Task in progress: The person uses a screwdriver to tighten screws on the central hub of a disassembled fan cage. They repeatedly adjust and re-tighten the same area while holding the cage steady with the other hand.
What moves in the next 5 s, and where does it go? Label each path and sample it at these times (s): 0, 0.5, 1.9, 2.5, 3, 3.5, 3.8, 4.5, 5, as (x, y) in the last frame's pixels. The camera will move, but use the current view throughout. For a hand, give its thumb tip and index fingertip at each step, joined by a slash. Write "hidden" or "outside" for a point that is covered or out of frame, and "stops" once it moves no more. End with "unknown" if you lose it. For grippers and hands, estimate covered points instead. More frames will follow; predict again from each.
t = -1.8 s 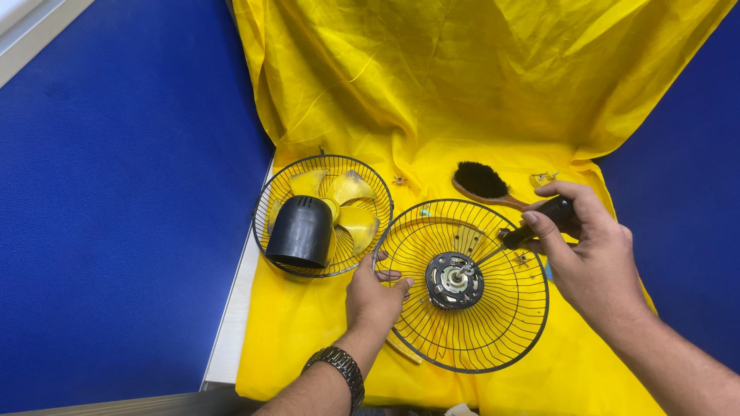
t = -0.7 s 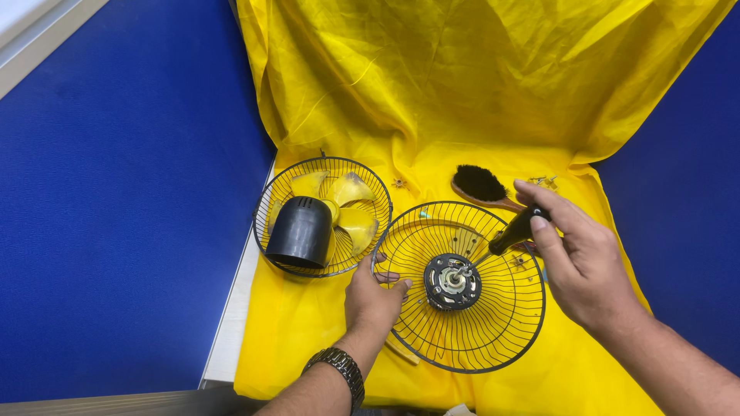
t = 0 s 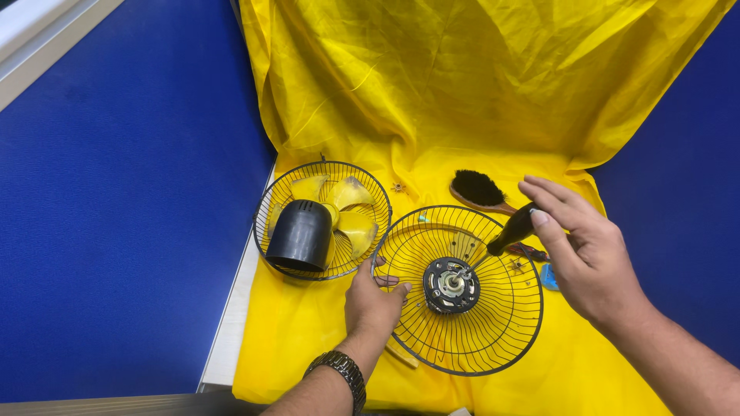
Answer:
black-handled screwdriver: (506, 237) (507, 241) (507, 243) (514, 244) (630, 270) (570, 303) (545, 290) (568, 270) (525, 254)
left hand: (407, 287)/(385, 267) (412, 288)/(387, 267) (412, 291)/(387, 272) (403, 291)/(384, 272) (400, 291)/(383, 272) (400, 289)/(384, 277) (407, 304)/(380, 277) stops
right hand: (531, 221)/(524, 190) (528, 222)/(516, 201) (523, 232)/(512, 202) (548, 229)/(552, 207) (715, 241)/(689, 230) (548, 305)/(554, 299) (528, 294)/(531, 284) (543, 262)/(547, 265) (498, 255)/(503, 258)

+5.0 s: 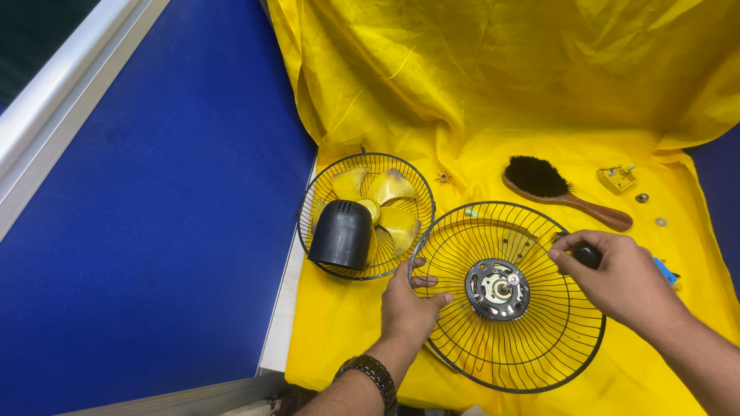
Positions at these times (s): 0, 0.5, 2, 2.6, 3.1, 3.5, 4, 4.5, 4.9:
black-handled screwdriver: (587, 255) (558, 269) (556, 268) (549, 264) (613, 294) (598, 226) (573, 238) (566, 236) (566, 237)
right hand: (554, 256)/(560, 258) (532, 280)/(539, 277) (527, 280)/(532, 282) (521, 280)/(530, 279) (558, 231)/(552, 229) (630, 208)/(641, 176) (594, 228)/(600, 198) (584, 227)/(587, 198) (576, 234)/(591, 200)

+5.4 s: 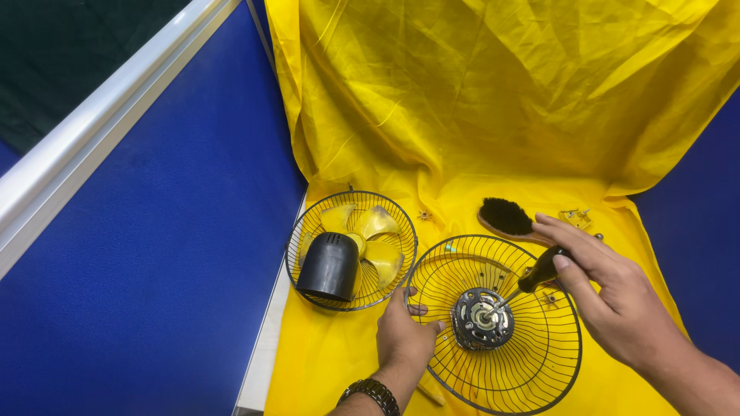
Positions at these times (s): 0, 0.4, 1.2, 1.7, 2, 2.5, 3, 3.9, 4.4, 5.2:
black-handled screwdriver: (536, 275) (537, 277) (550, 294) (534, 282) (522, 275) (529, 270) (531, 270) (540, 276) (537, 282) (549, 284)
left hand: (441, 327)/(416, 298) (443, 327)/(416, 300) (444, 328)/(413, 301) (444, 329)/(414, 302) (444, 328)/(414, 301) (442, 321)/(415, 299) (443, 320)/(414, 299) (435, 321)/(414, 296) (438, 307)/(416, 292) (419, 281)/(402, 250)
right hand: (548, 264)/(539, 228) (549, 264)/(538, 228) (562, 285)/(541, 250) (546, 272)/(532, 238) (536, 250)/(524, 223) (541, 248)/(540, 212) (548, 249)/(550, 223) (556, 254)/(547, 249) (547, 263)/(549, 261) (586, 259)/(560, 263)

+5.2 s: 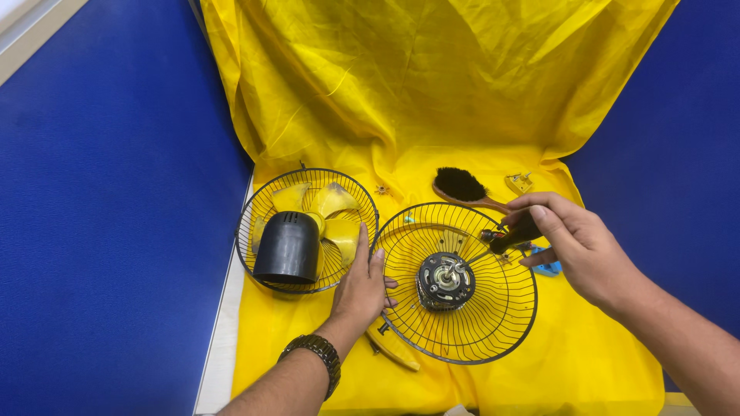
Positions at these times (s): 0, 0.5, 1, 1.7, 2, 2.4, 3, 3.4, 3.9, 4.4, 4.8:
black-handled screwdriver: (508, 239) (507, 238) (504, 242) (502, 242) (517, 242) (539, 246) (587, 253) (595, 265) (609, 289) (570, 298) (557, 302)
small metal screw: hidden hidden hidden hidden hidden hidden (493, 255) (508, 263) hidden hidden hidden
left hand: (383, 254)/(361, 226) (381, 251)/(377, 233) (387, 250)/(380, 233) (387, 252)/(379, 237) (386, 262)/(365, 245) (383, 276)/(365, 259) (483, 283)/(457, 243) (504, 268)/(493, 259) (329, 271)/(332, 271) (370, 302)/(367, 298) (337, 317)/(337, 304)
right hand: (539, 210)/(516, 218) (531, 217)/(522, 218) (520, 220)/(519, 213) (520, 224)/(516, 222) (549, 216)/(533, 211) (592, 216)/(570, 213) (682, 230)/(642, 233) (691, 247)/(650, 248) (683, 265)/(657, 264) (635, 275)/(610, 282) (622, 289)/(596, 291)

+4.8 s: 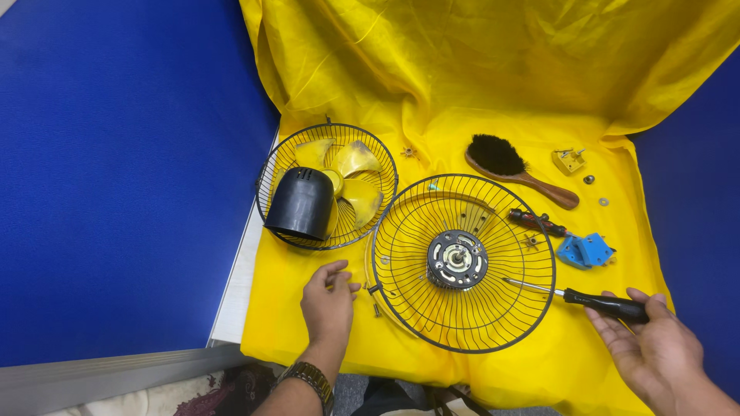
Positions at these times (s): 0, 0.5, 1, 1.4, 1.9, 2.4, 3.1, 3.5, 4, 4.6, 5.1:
black-handled screwdriver: (582, 299) (579, 295) (589, 290) (640, 262) (622, 268) (590, 287) (618, 320) (610, 330) (607, 332) stops
left hand: (342, 277)/(345, 265) (366, 295)/(354, 278) (338, 255)/(336, 258) (432, 218)/(423, 221) (478, 246)/(468, 245) (477, 234)/(466, 230) (477, 263)/(478, 252) (479, 278)/(488, 264) (493, 263)/(486, 253) (487, 280)/(488, 265) (492, 262)/(479, 248)
right hand: (663, 298)/(631, 295) (657, 300)/(626, 295) (671, 296)/(648, 292) (732, 280)/(719, 272) outside/(704, 262) (689, 275)/(653, 268) (691, 331)/(659, 334) (686, 341)/(655, 340) (689, 344)/(654, 341) (682, 338)/(655, 335) (684, 337)/(654, 333)

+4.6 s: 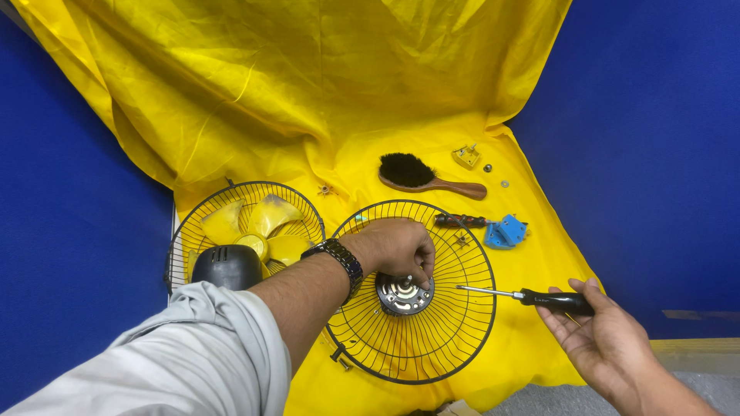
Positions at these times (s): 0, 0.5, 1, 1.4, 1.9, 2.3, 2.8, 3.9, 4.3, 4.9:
black-handled screwdriver: (535, 298) (533, 297) (531, 299) (529, 299) (530, 300) (526, 279) (468, 247) (443, 246) (435, 242) (433, 238)
left hand: (425, 291)/(422, 276) (424, 273)/(409, 262) (423, 277)/(404, 267) (421, 276)/(404, 265) (420, 280)/(403, 261) (392, 221)/(374, 229) (317, 301)/(296, 308) (330, 291)/(346, 320) (334, 299)/(347, 315) (328, 301)/(335, 293)
right hand: (591, 284)/(572, 288) (592, 282)/(571, 286) (588, 284)/(567, 286) (586, 283)/(565, 285) (587, 284)/(566, 288) (590, 254)/(573, 256) (497, 224)/(492, 213) (451, 232)/(455, 213) (449, 231)/(434, 198) (445, 227)/(435, 185)

